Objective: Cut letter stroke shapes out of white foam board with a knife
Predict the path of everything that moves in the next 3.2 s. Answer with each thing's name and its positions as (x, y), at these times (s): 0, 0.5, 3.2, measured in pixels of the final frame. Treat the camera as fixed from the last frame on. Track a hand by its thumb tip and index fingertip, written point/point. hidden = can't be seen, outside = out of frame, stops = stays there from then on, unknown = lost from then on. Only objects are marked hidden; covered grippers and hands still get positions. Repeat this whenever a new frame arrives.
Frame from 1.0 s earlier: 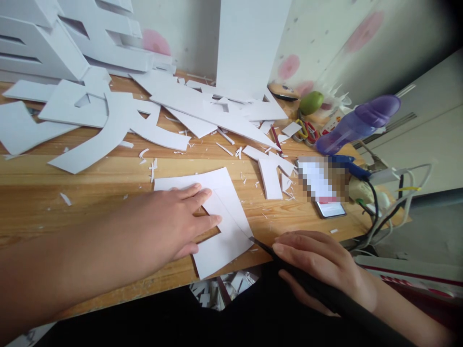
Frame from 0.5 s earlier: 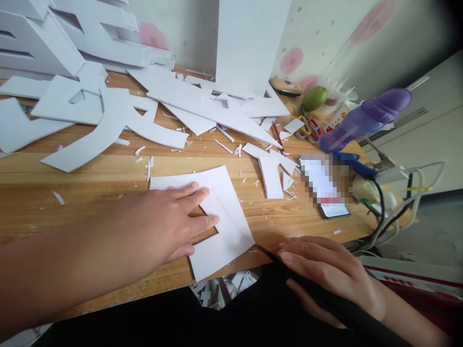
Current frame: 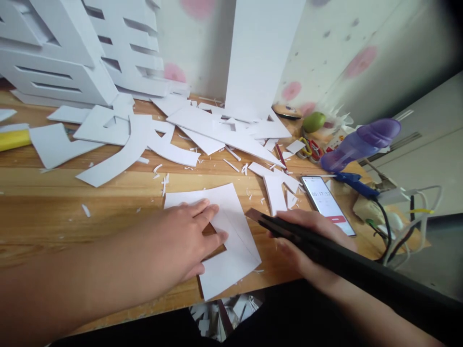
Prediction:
black utility knife: (333, 255) (292, 241) (323, 311)
right hand: (279, 236)/(280, 221) (243, 224)/(241, 208) (281, 275)/(269, 260)

